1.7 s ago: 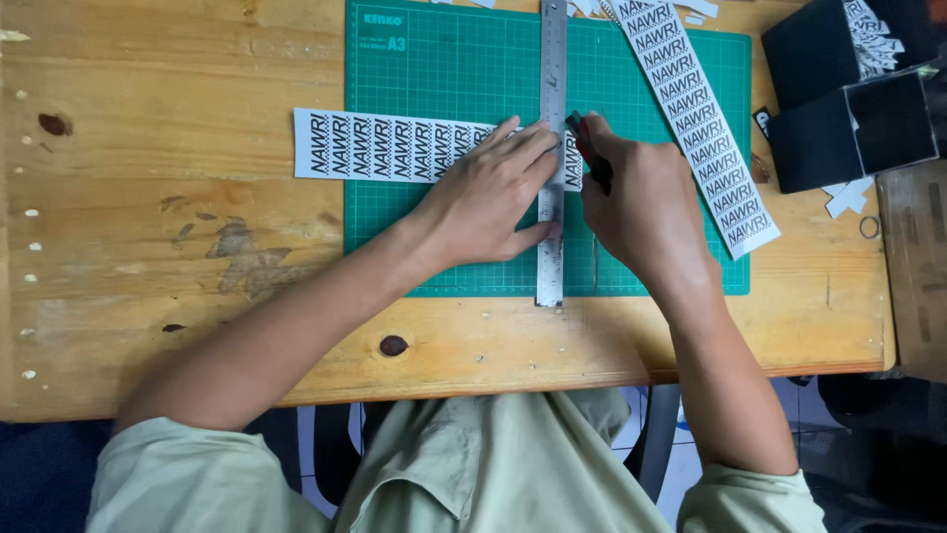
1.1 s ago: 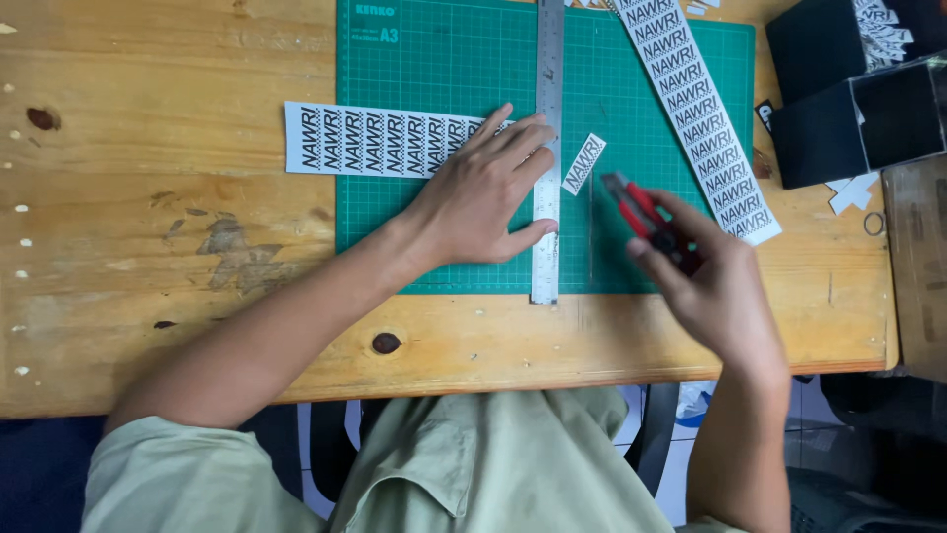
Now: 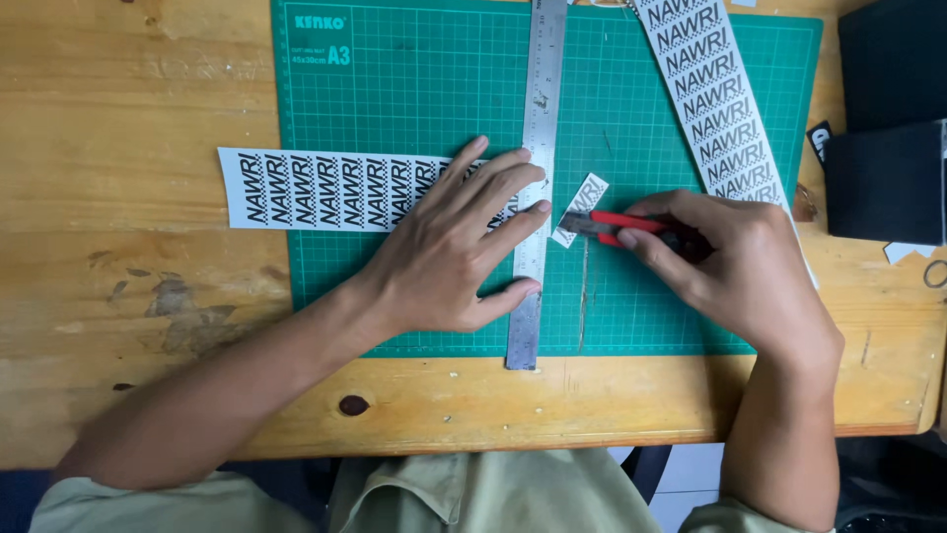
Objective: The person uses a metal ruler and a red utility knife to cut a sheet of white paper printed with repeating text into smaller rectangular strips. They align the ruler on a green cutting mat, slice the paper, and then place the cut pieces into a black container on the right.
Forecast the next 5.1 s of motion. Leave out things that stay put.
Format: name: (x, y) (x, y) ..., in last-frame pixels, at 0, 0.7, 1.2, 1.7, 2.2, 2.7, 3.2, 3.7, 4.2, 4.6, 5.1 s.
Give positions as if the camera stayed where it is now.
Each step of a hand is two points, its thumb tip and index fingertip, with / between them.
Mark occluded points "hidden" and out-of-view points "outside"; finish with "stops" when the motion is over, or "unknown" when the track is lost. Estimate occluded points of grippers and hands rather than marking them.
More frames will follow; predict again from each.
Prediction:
red utility knife: (629, 231) (622, 242) (629, 233) (627, 238) (649, 225) (655, 221) (658, 221) (686, 190) outside (944, 139) (661, 169)
metal ruler: (536, 175) (527, 176) (526, 176) (521, 183) (521, 183) (521, 183) (521, 183) (521, 183) (521, 183) (521, 183) (522, 194)
small cut NAWRI label: (580, 209) (580, 209) (579, 209) (574, 211) (583, 201) (585, 206) (587, 210) (620, 124) outside hidden hidden
left hand: (540, 282)/(545, 212) (530, 275)/(526, 222) (540, 279)/(519, 227) (541, 279)/(518, 227) (531, 275)/(535, 213) (542, 298)/(591, 206) (543, 300)/(593, 211) (552, 212)/(640, 135) (880, 54)/outside (846, 45)/outside (546, 258)/(558, 176)
right hand: (632, 238)/(632, 217) (624, 253)/(626, 224) (630, 241)/(632, 213) (629, 249)/(630, 222) (654, 234)/(664, 209) (655, 227)/(659, 213) (654, 224)/(657, 208) (681, 197)/(681, 190) outside (925, 154)/outside (634, 211)/(679, 114)

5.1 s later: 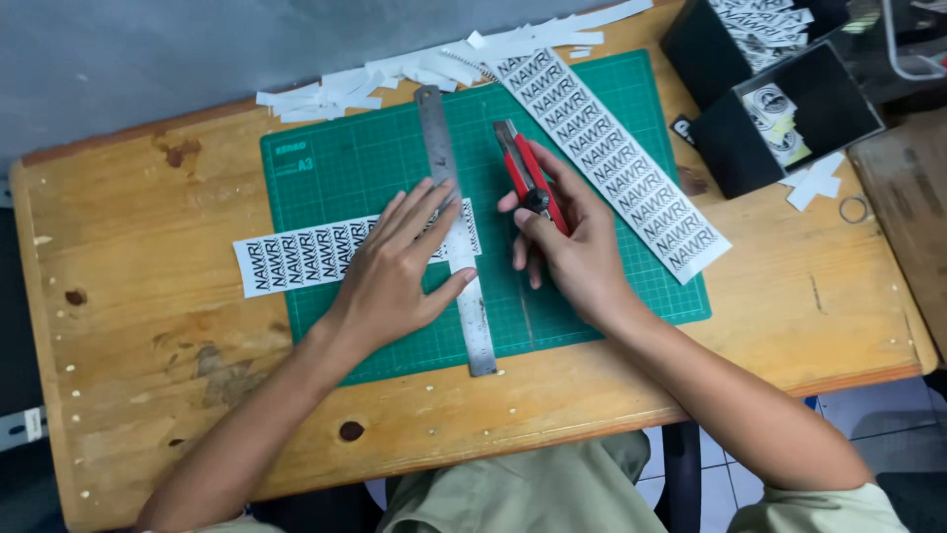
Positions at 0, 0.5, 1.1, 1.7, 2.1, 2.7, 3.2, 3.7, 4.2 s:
red utility knife: (530, 181) (519, 187) (517, 187) (517, 187) (516, 193) (494, 264) (485, 262) (489, 249) (484, 255)
metal ruler: (456, 231) (456, 216) (455, 207) (452, 204) (450, 205) (440, 220) stops
left hand: (474, 270)/(462, 206) (477, 265)/(461, 194) (481, 273)/(458, 190) (483, 271)/(457, 188) (481, 272)/(457, 188) (482, 283)/(458, 202) stops
right hand: (520, 215)/(529, 141) (511, 220)/(513, 152) (507, 218)/(513, 155) (507, 218)/(512, 155) (507, 217)/(513, 155) (501, 295)/(488, 224) (493, 292)/(478, 225) (497, 281)/(485, 214) (494, 283)/(476, 215)

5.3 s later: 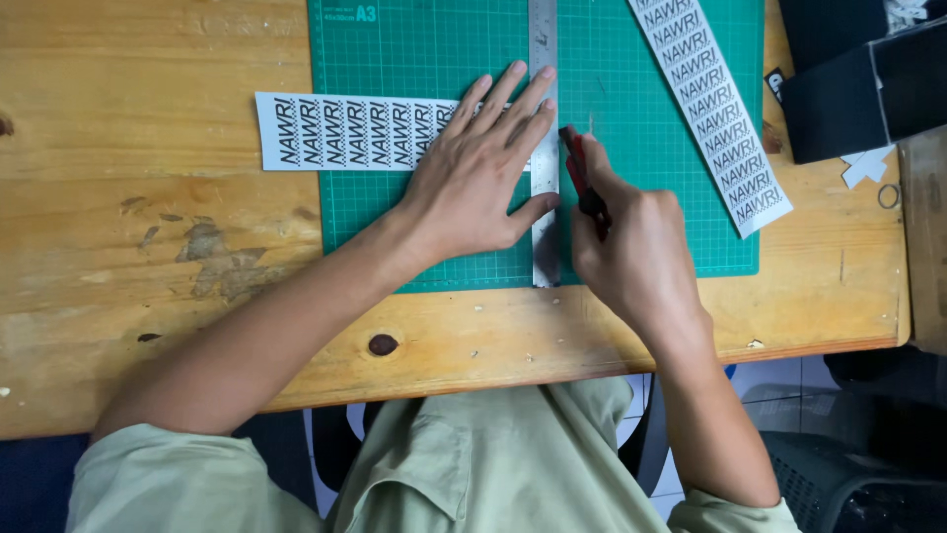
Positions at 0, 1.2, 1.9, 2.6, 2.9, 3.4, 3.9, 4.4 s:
red utility knife: (584, 181) (634, 96) (684, 98) (686, 106) (691, 95) (660, 108) (649, 112) (638, 117)
metal ruler: (543, 118) (535, 102) (534, 97) (510, 108) (528, 111) (533, 110) (528, 118) (546, 107)
white printed paper strip: (402, 135) (402, 135) (402, 135) (415, 131) (445, 137) (428, 132) (415, 125) (430, 127)
left hand: (561, 201)/(555, 104) (555, 198)/(542, 109) (552, 193)/(553, 99) (527, 202)/(561, 123) (559, 206)/(582, 107) (540, 199)/(562, 88) (528, 160)/(534, 86) (563, 179)/(551, 69)
right hand: (591, 218)/(578, 137) (624, 115)/(633, 97) (671, 110)/(684, 102) (674, 119)/(690, 116) (679, 108)/(698, 113) (652, 125)/(661, 112) (641, 129)/(648, 114) (631, 133)/(640, 117)

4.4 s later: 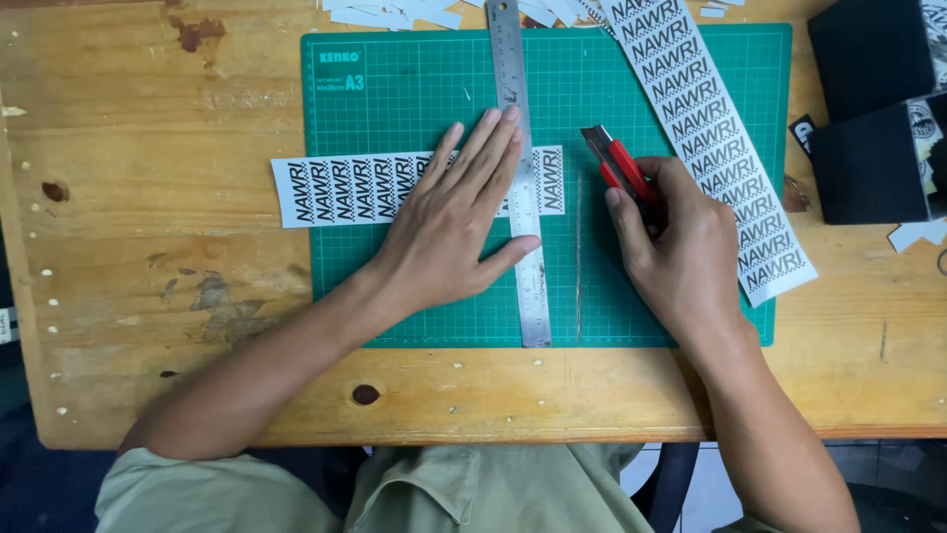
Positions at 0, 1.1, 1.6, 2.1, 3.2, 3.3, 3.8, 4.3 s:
left hand: (545, 237)/(527, 132) (544, 252)/(535, 138) (548, 263)/(538, 142) (549, 261)/(537, 144) (548, 261)/(537, 147) (547, 262)/(537, 146) (547, 264)/(537, 148) (551, 258)/(542, 166)

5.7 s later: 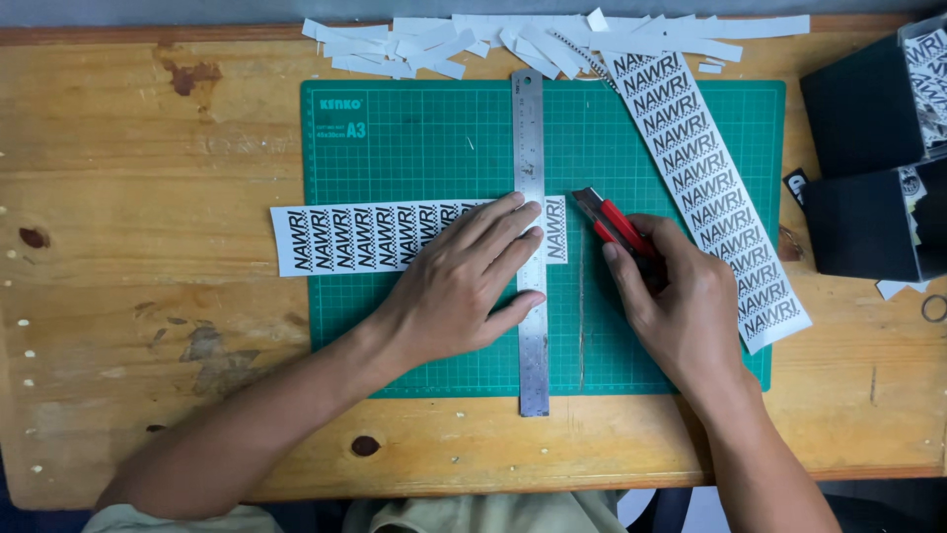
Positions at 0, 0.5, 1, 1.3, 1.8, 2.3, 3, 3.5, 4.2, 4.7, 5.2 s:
red utility knife: (618, 232) (619, 232) (645, 274) (665, 247) (661, 250) (659, 251) (641, 250) (605, 229) (565, 229) (560, 216) (583, 315)
left hand: (545, 294)/(538, 235) (545, 298)/(540, 237) (548, 298)/(542, 239) (547, 300)/(536, 247) (547, 301)/(537, 246) (546, 302)/(537, 247) (547, 302)/(536, 246) (539, 272)/(533, 241) stops
right hand: (612, 250)/(621, 226) (613, 248)/(617, 224) (640, 252)/(591, 271) (666, 219)/(621, 227) (660, 219)/(617, 228) (660, 219)/(614, 229) (646, 222)/(603, 212) (587, 252)/(607, 189) (563, 263)/(570, 195) (566, 256)/(567, 192) (586, 352)/(582, 286)

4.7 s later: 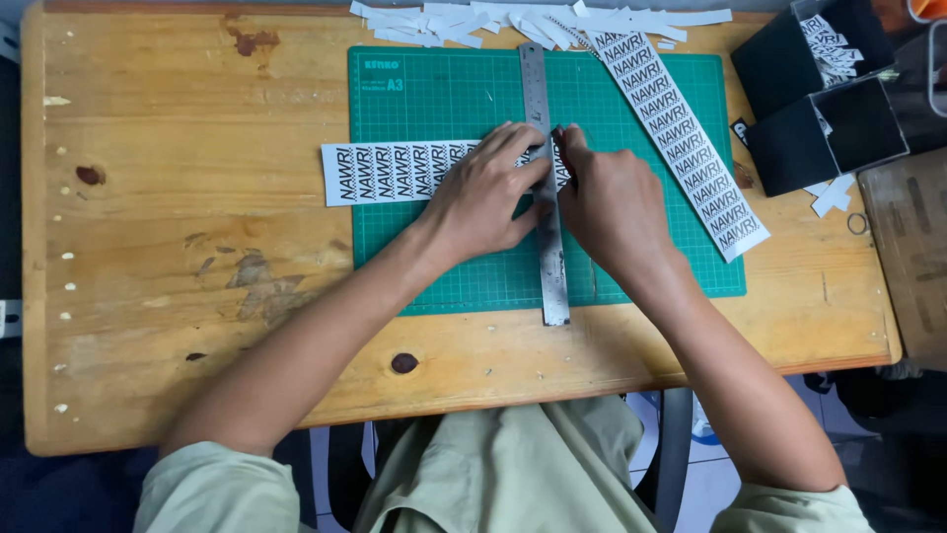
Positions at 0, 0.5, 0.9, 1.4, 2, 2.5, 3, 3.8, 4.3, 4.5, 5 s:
red utility knife: (565, 155) (591, 235) (639, 181) (596, 181) (610, 181) (615, 185) (619, 187) (625, 196) stops
small cut NAWRI label: hidden hidden (546, 149) (554, 144) (567, 150) (567, 154) (568, 158) (568, 168) (570, 178) stops
left hand: (548, 203)/(545, 174) (549, 203)/(546, 177) (553, 205)/(548, 176) (553, 202)/(555, 156) (553, 199)/(569, 162) (553, 200)/(574, 165) (552, 203)/(573, 168) (537, 196)/(587, 180) (553, 211)/(572, 181) stops
right hand: (573, 187)/(569, 137) (597, 265)/(588, 211) (636, 206)/(635, 167) (596, 204)/(591, 160) (609, 200)/(602, 159) (615, 204)/(607, 163) (622, 206)/(606, 165) (631, 215)/(608, 179) stops

